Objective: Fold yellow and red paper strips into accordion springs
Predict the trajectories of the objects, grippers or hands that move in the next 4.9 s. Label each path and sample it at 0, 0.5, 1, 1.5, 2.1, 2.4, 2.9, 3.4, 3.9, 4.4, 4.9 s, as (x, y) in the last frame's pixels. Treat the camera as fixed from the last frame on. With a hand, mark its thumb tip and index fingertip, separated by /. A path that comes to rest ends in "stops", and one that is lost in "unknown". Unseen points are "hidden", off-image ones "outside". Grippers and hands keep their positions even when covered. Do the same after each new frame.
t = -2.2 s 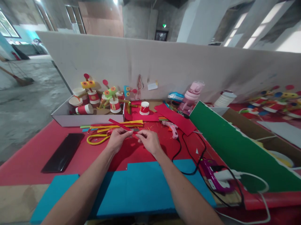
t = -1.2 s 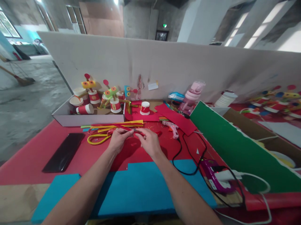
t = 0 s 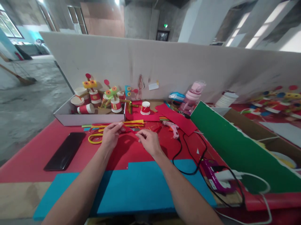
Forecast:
red paper strip: (128, 128) (130, 129) (128, 128) (121, 123) (98, 115) (134, 130) (136, 130) (137, 132) (135, 132) (132, 129) (127, 129)
left hand: (122, 123)/(121, 125) (132, 130)/(131, 133) (130, 128)/(128, 132) (117, 121)/(115, 123) (102, 115)/(100, 119) (135, 130)/(134, 130) (140, 131)/(139, 141) unknown
right hand: (137, 133)/(137, 137) (136, 134)/(135, 135) (136, 135)/(135, 136) (140, 133)/(139, 135) (152, 125)/(151, 128) (139, 128)/(136, 130) (141, 126)/(141, 134) (139, 128)/(140, 136) (139, 129)/(139, 137) (143, 127)/(144, 136) (150, 124)/(151, 132)

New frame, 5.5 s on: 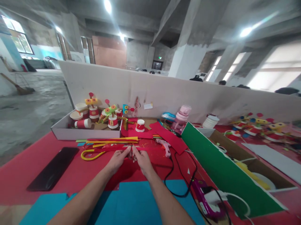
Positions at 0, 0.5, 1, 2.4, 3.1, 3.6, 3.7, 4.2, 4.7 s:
red paper strip: (129, 148) (131, 148) (131, 150) (128, 147) (129, 147) (134, 149) (134, 149) (137, 152) (137, 155)
left hand: (132, 147)/(131, 158) (127, 145)/(125, 157) (130, 148)/(128, 158) (118, 141)/(117, 147) (121, 141)/(121, 151) (114, 138)/(113, 146) (111, 136)/(111, 145) (99, 128)/(103, 133) (133, 127)/(134, 125)
right hand: (133, 146)/(133, 157) (136, 146)/(137, 157) (134, 147)/(135, 158) (148, 140)/(147, 149) (138, 146)/(138, 155) (141, 144)/(142, 152) (142, 143)/(143, 152) (140, 144)/(139, 154) (134, 149)/(135, 158)

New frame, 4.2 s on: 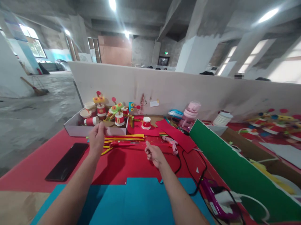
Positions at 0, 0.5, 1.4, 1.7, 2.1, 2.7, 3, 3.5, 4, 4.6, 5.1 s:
yellow-green accordion paper spring: (137, 121) (137, 127) (137, 139) (136, 142) (139, 141) (139, 141) (138, 142) (136, 143) (136, 147) (137, 148) (149, 138)
left hand: (107, 124)/(111, 129) (139, 124)/(140, 123) (137, 138)/(136, 134) (135, 144)/(134, 140) (133, 143)/(133, 136) (133, 143)/(131, 138) (132, 142)/(131, 138) (131, 141)/(131, 138) (132, 143)/(133, 140) (136, 147)/(138, 146) (131, 143)/(131, 145)
right hand: (146, 141)/(146, 151) (141, 145)/(141, 154) (150, 137)/(146, 140) (145, 140)/(142, 144) (144, 142)/(143, 140) (144, 143)/(143, 139) (145, 143)/(144, 139) (146, 140)/(141, 141) (139, 147)/(137, 148) (137, 149)/(136, 148) (152, 138)/(151, 140)

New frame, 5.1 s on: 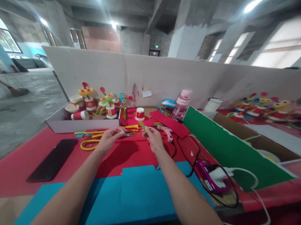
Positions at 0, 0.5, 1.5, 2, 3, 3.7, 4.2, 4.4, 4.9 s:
red paper strip: (137, 140) (137, 140) (137, 140) (137, 140) (137, 140) (147, 158) (146, 162) (147, 161) (145, 157)
yellow paper strip: hidden hidden hidden hidden (116, 130) (116, 130) (115, 129) (116, 127) (134, 125)
yellow-green accordion paper spring: (142, 126) (131, 130) (129, 131) (124, 109) (130, 117) stops
left hand: (124, 133)/(124, 135) (126, 132)/(129, 125) (123, 131)/(124, 130) (131, 118)/(132, 116) (123, 139)/(123, 142) (130, 150)/(130, 153) (99, 133)/(100, 133) (97, 128)/(98, 127) (122, 135)/(120, 135)
right hand: (145, 126)/(145, 129) (136, 132)/(136, 130) (138, 132)/(138, 128) (148, 128)/(146, 127) (138, 133)/(135, 135) (149, 124)/(145, 126) (136, 134)/(131, 138) (137, 133)/(134, 136) (143, 127)/(141, 129)

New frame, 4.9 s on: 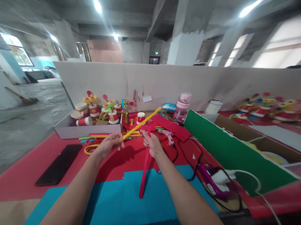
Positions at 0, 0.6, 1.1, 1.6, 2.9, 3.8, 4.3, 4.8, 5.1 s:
red paper strip: (147, 160) (146, 175) (148, 171) (149, 170) (153, 173) stops
yellow paper strip: (135, 129) (132, 154) (123, 168) (120, 172) (116, 172) (116, 173) (116, 174) (118, 173) (117, 176)
pink hot glue gun: (168, 135) (168, 135) (168, 135) (168, 135) (167, 133) (168, 123) (156, 116) (148, 128) (144, 133)
left hand: (124, 139)/(122, 139) (134, 150)/(133, 158) (138, 151)/(138, 158) (134, 140)/(140, 152) (133, 144)/(132, 144) (133, 144)/(132, 145) (133, 145)/(131, 146) (130, 138)/(128, 142) (130, 140)/(129, 142)
right hand: (143, 131)/(142, 133) (136, 136)/(132, 140) (136, 136)/(132, 142) (136, 136)/(130, 139) (164, 131)/(166, 133) (171, 126)/(163, 123) (154, 124)/(154, 120) (147, 132)/(148, 135) (142, 137)/(143, 136)

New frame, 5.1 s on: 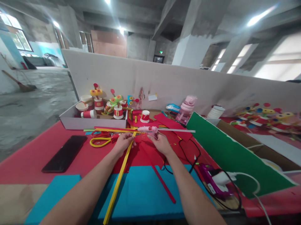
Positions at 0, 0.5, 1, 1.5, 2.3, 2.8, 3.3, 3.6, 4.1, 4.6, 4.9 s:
yellow paper strip: (122, 170) (121, 172) (121, 172) (121, 172) (121, 171) (117, 169) (117, 168) (117, 169) (115, 166) (117, 166) (119, 164)
pink hot glue gun: (150, 131) (149, 132) (149, 132) (148, 132) (149, 131) (154, 131) (166, 133) (166, 136) (167, 139) stops
right hand: (149, 135)/(149, 133) (147, 136)/(147, 134) (148, 137)/(148, 135) (148, 137)/(150, 138) (148, 137)/(148, 134) (152, 134)/(152, 135) (164, 134)/(166, 142) (165, 137)/(169, 143) (140, 143)/(140, 143) (144, 136)/(147, 137) (145, 133)/(147, 134)

